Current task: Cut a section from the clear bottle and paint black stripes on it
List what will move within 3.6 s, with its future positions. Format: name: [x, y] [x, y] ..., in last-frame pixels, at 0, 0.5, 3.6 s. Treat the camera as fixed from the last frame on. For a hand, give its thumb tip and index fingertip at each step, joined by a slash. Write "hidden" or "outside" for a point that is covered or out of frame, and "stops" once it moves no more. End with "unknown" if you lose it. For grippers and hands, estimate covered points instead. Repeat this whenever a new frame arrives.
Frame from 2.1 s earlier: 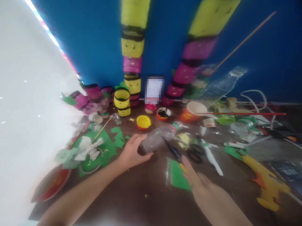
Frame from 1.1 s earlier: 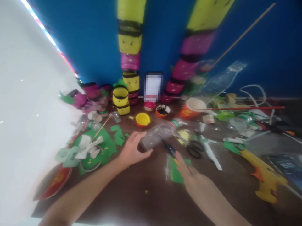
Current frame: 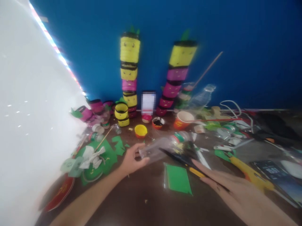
left hand: [148, 158]/[146, 146] [146, 157]/[141, 140] [148, 156]/[143, 141]

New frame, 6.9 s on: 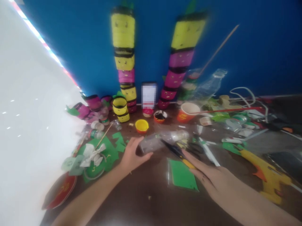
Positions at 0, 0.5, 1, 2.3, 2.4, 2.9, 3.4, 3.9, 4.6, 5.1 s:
black and yellow utility knife: [182, 156] hidden hidden [176, 160] [176, 158] [173, 155] [171, 153] [181, 158] [178, 155] [176, 154]

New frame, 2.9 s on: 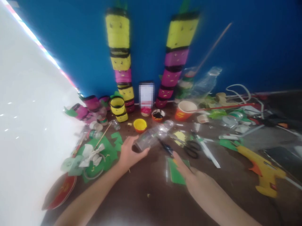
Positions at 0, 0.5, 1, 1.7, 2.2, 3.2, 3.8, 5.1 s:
clear plastic bottle body: [147, 139] [147, 138] [152, 137] [151, 138] [151, 138] [145, 140] [142, 138] [133, 135]
clear bottle top with green label: hidden hidden hidden hidden hidden [168, 131] [168, 131] [165, 141]
black and yellow utility knife: [171, 153] [170, 151] [178, 156] [176, 152] [174, 152] [196, 165] [196, 165] [143, 143]
left hand: [147, 148]/[139, 138] [147, 148]/[139, 137] [149, 149]/[145, 134] [149, 148]/[145, 134] [149, 147]/[145, 134] [137, 143]/[136, 134] [131, 141]/[130, 132] [124, 141]/[124, 131]
right hand: [186, 173]/[174, 154] [184, 171]/[173, 153] [189, 166]/[180, 152] [193, 168]/[175, 148] [191, 170]/[174, 148] [195, 171]/[194, 172] [195, 166]/[189, 171] [173, 140]/[165, 132]

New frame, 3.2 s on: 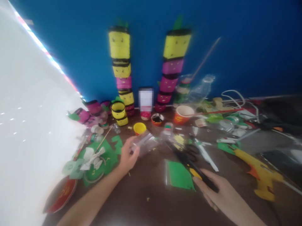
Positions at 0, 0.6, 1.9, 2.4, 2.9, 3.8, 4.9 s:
clear plastic bottle body: [144, 144] [141, 141] [133, 139] [135, 138] [134, 139] [131, 135] [136, 138]
clear bottle top with green label: [166, 134] [166, 134] [164, 144] [211, 129] [202, 126] stops
black and yellow utility knife: [193, 168] [193, 167] [142, 146] [142, 146] [142, 146] [151, 146] [203, 148]
left hand: [137, 146]/[136, 137] [131, 144]/[130, 135] [124, 144]/[125, 135] [125, 143]/[127, 135] [125, 142]/[125, 134] [131, 142]/[123, 132] [131, 143]/[128, 134]
right hand: [193, 174]/[192, 175] [192, 169]/[187, 174] [172, 143]/[164, 136] [219, 136]/[218, 135] [195, 142]/[191, 139] [155, 154]/[152, 147] [207, 153]/[205, 145]

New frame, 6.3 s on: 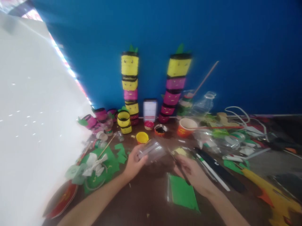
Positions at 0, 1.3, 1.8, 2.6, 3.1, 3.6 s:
black scissors: [180, 167] [176, 173] [176, 174] [178, 172] stops
left hand: [147, 155]/[145, 146] [150, 162]/[146, 147] [151, 163]/[146, 148] stops
right hand: [172, 167]/[174, 167] [168, 175]/[178, 181] [168, 174]/[175, 182] [169, 173]/[180, 181] [170, 172]/[183, 183] [169, 172]/[179, 181]

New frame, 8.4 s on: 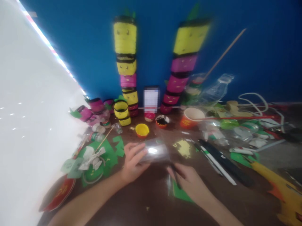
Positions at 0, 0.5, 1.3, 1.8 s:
left hand: [150, 159]/[147, 151] [149, 158]/[143, 141] stops
right hand: [166, 168]/[173, 178] [168, 168]/[177, 179] [170, 174]/[181, 179] [170, 172]/[185, 179]

